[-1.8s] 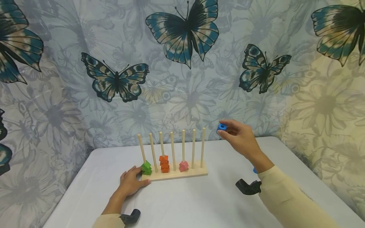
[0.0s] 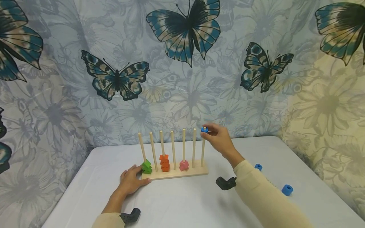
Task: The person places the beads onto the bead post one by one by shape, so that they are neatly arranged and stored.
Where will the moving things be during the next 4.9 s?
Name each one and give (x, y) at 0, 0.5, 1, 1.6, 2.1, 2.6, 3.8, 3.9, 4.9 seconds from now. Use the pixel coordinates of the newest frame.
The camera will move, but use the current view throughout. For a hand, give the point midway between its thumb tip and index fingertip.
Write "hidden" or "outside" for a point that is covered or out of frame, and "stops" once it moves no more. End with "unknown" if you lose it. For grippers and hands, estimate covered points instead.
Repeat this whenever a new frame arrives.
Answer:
blue cylindrical bead: (205, 130) (204, 139) (203, 149) (202, 156) (202, 160) (202, 164) stops
right hand: (207, 130) (206, 140) (206, 150) (205, 156) (206, 160) (211, 157) (258, 148) (259, 148) (263, 167)

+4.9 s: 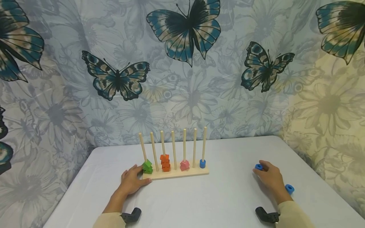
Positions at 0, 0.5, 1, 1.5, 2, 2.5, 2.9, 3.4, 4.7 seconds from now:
blue cylindrical bead: (259, 167) (258, 165) (252, 150) (239, 134) (223, 124) (211, 122) (206, 124) (204, 136) (203, 158)
right hand: (263, 166) (262, 166) (254, 148) (241, 134) (225, 124) (213, 122) (209, 124) (207, 136) (214, 154)

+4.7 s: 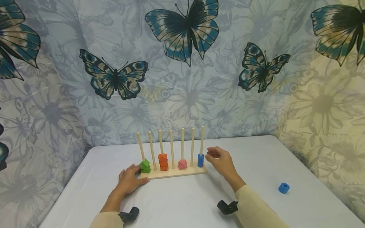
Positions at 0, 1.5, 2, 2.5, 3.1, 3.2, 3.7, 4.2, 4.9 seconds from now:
blue cylindrical bead: (284, 188) (284, 188) (284, 188) (285, 187) (282, 174) (280, 171) (265, 153) (242, 135) (218, 121)
right hand: (211, 153) (290, 164) (292, 177) (286, 185) (285, 172) (283, 169) (268, 151) (246, 135) (220, 122)

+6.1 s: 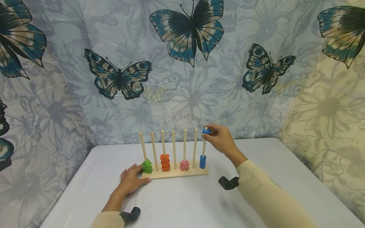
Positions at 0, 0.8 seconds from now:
blue cylindrical bead: (206, 132) (204, 147)
right hand: (208, 132) (207, 147)

